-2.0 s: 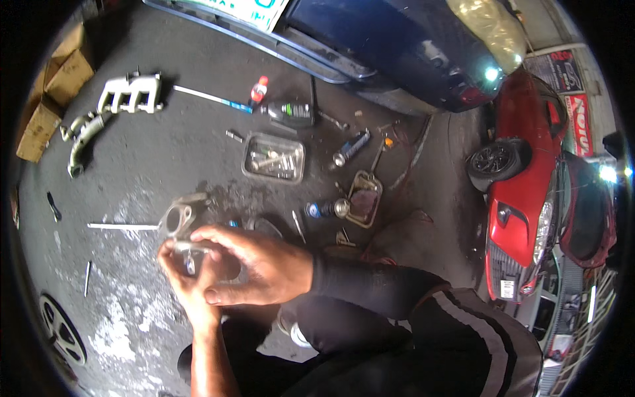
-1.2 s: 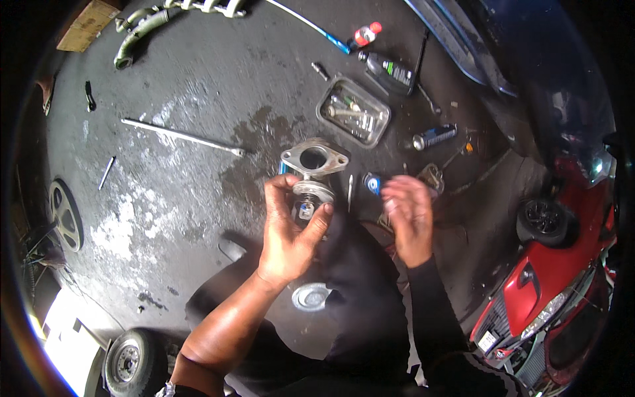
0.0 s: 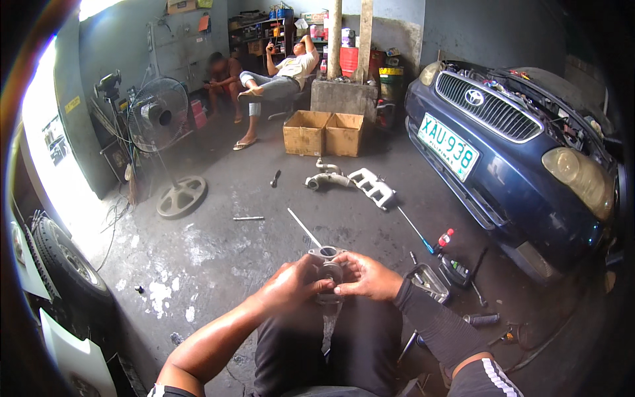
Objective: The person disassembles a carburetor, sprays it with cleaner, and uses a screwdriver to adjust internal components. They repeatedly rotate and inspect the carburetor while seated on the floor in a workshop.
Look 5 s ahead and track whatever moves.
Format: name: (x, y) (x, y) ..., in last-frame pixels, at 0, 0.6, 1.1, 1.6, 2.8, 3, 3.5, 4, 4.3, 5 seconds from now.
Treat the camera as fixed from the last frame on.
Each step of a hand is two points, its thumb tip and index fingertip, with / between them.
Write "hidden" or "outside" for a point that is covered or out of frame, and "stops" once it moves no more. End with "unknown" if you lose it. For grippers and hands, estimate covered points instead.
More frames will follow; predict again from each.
left hand: (331, 286)/(320, 266) (327, 287)/(323, 265) (328, 287)/(320, 266) (328, 287)/(322, 267) (323, 286)/(319, 267) (323, 286)/(318, 265) (344, 292)/(331, 262) (332, 286)/(323, 261) (323, 288)/(317, 268) (320, 294)/(317, 267)

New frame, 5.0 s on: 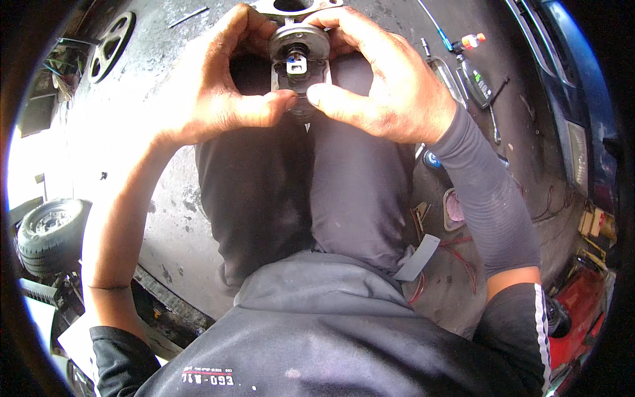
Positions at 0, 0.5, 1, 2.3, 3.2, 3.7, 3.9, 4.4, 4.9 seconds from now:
metal carburetor body with oval flange: (300, 54) (302, 47) (364, 110) (387, 117) (367, 82) (364, 80) (365, 82) (363, 85) (356, 88)
blue aerosol spray can with white nozzle: (432, 159) hidden hidden (493, 139) (477, 160) (455, 162) (453, 160) (446, 156) (483, 103)
left hand: (280, 101)/(269, 44) (313, 104)/(281, 33) (395, 191)/(315, 123) (406, 179)/(361, 105) (391, 139)/(336, 76) (387, 131)/(337, 74) (388, 136)/(338, 78) (397, 140)/(334, 82) (377, 135)/(330, 87)
right hand: (317, 90)/(309, 24) (330, 86)/(310, 28) (390, 220)/(364, 132) (484, 129)/(511, 127) (442, 161)/(381, 81) (422, 166)/(356, 79) (421, 167)/(354, 78) (416, 162)/(346, 74) (472, 97)/(462, 23)

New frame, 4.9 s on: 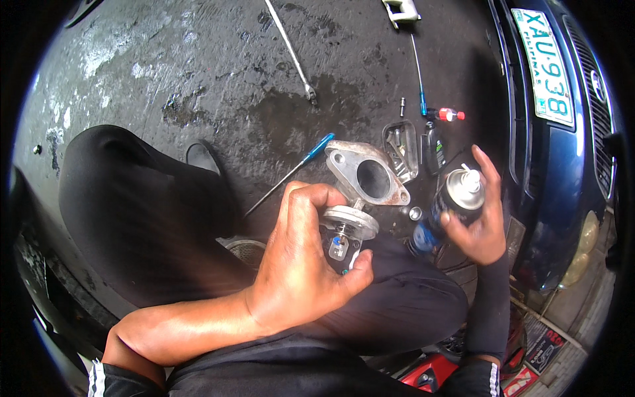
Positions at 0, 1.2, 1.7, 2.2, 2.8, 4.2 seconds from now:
metal carburetor body with oval flange: (357, 204) (191, 15) (165, 31) (184, 54) (386, 252) (388, 285)
blue aerosol spray can with white nozzle: (449, 208) (389, 216) (389, 216) (389, 216) hidden hidden
thin pointed metal blade tool: hidden hidden hidden hidden (494, 283) (415, 368)
left hand: (359, 254)/(334, 201) outside/(188, 2) outside (191, 59)/(182, 8) (370, 292)/(375, 229) (365, 326)/(374, 286)
right hand: (446, 215)/(476, 151) (352, 266)/(352, 268) (346, 268)/(347, 270) (376, 233)/(380, 238) (488, 289)/(485, 284) (385, 367)/(404, 361)

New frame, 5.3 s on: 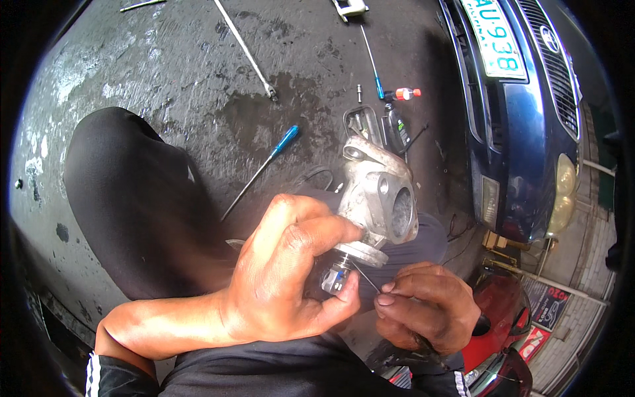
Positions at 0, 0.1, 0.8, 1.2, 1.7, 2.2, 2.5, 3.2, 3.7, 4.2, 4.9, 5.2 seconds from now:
metal carburetor body with oval flange: (365, 223) (365, 223) (367, 211) (366, 208) (365, 210) (359, 202) (361, 203) (363, 201) (361, 215) (352, 209) (349, 204) (348, 201)
thin pointed metal blade tool: (397, 310) (398, 308) (412, 298) (412, 292) (410, 289) (405, 284) (407, 283) (410, 282) (397, 284) (386, 282) (385, 280) (384, 276)
left hand: (355, 273)/(352, 226) (355, 274)/(352, 228) (356, 262)/(356, 214) (356, 258)/(355, 210) (356, 258)/(351, 211) (351, 252)/(345, 202) (351, 254)/(345, 205) (351, 253)/(349, 202) (352, 279)/(338, 205) (353, 284)/(329, 194) (354, 286)/(321, 180) (356, 284)/(319, 179)
right hand: (366, 308)/(373, 300) (369, 305)/(377, 293) (382, 292)/(386, 286) (377, 287)/(384, 281) (379, 284)/(382, 276) (379, 276)/(378, 271) (379, 274)/(377, 267) (382, 277)/(388, 274) (369, 290)/(380, 279) (371, 293)/(380, 276) (367, 283)/(376, 264) (369, 277)/(377, 258)

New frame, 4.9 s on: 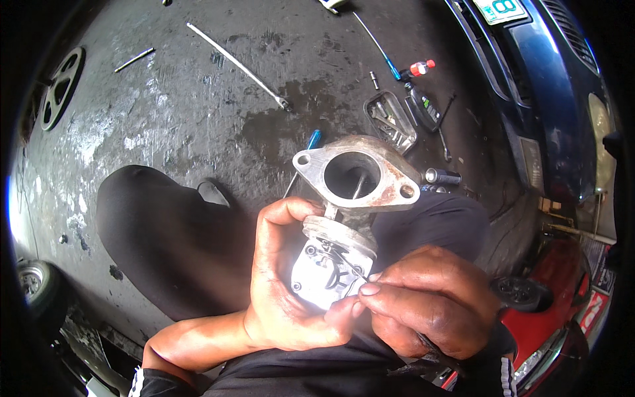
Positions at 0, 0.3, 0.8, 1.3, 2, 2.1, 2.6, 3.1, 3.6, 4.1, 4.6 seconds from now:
metal carburetor body with oval flange: (343, 220) (342, 218) (344, 220) (363, 221) (366, 219) (365, 216) (367, 216) (367, 220) (372, 224) (359, 228) (353, 229)
thin pointed metal blade tool: (385, 302) (383, 298) (399, 298) (416, 299) (427, 295) (419, 299) (419, 299) (421, 310) (418, 310) (416, 321) (404, 331)
left hand: (360, 305)/(310, 201) (362, 303)/(308, 201) (361, 296)/(316, 208) (366, 289)/(339, 221) (367, 280)/(346, 221) (366, 279)/(348, 222) (367, 273)/(353, 223) (366, 268)/(338, 233) (369, 271)/(344, 238) (353, 289)/(324, 212) (338, 277)/(324, 194)
right hand: (369, 303)/(368, 287) (370, 297)/(368, 282) (379, 293)/(376, 280) (391, 291)/(386, 284) (401, 283)/(386, 275) (399, 284)/(385, 277) (396, 283)/(382, 274) (400, 289)/(383, 281) (395, 286)/(376, 280) (383, 293)/(397, 297) (375, 295)/(389, 306)

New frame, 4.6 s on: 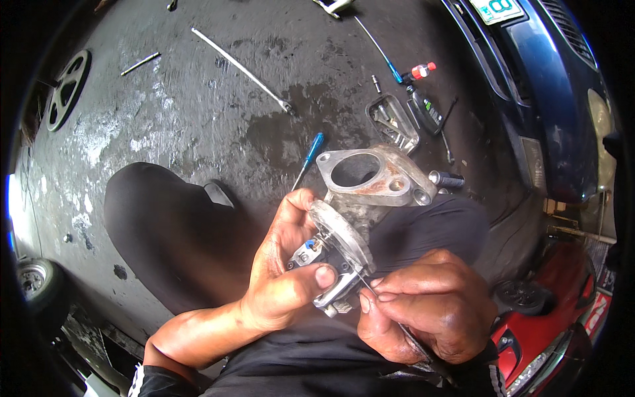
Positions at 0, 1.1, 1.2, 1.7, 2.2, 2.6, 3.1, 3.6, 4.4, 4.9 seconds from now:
metal carburetor body with oval flange: (349, 223) (327, 199) (334, 188) (379, 175) (462, 177) (395, 143) (396, 135) (393, 129) (392, 124) (399, 127)
thin pointed metal blade tool: (399, 324) (420, 249) (415, 225) (485, 175) hidden (485, 259) (470, 247) (458, 241) (461, 249) (476, 240)
left hand: (334, 270)/(322, 191) (280, 220)/(337, 182) (289, 211)/(341, 171) (330, 242)/(352, 154) (388, 192)/(432, 168) (360, 177)/(411, 175) (368, 177)/(417, 170) (377, 178)/(405, 169) (374, 179)/(404, 165) (378, 186)/(406, 178)
right hand: (371, 288)/(383, 297) (427, 244)/(426, 211) (430, 223)/(422, 198) (505, 169)/(488, 155) unknown

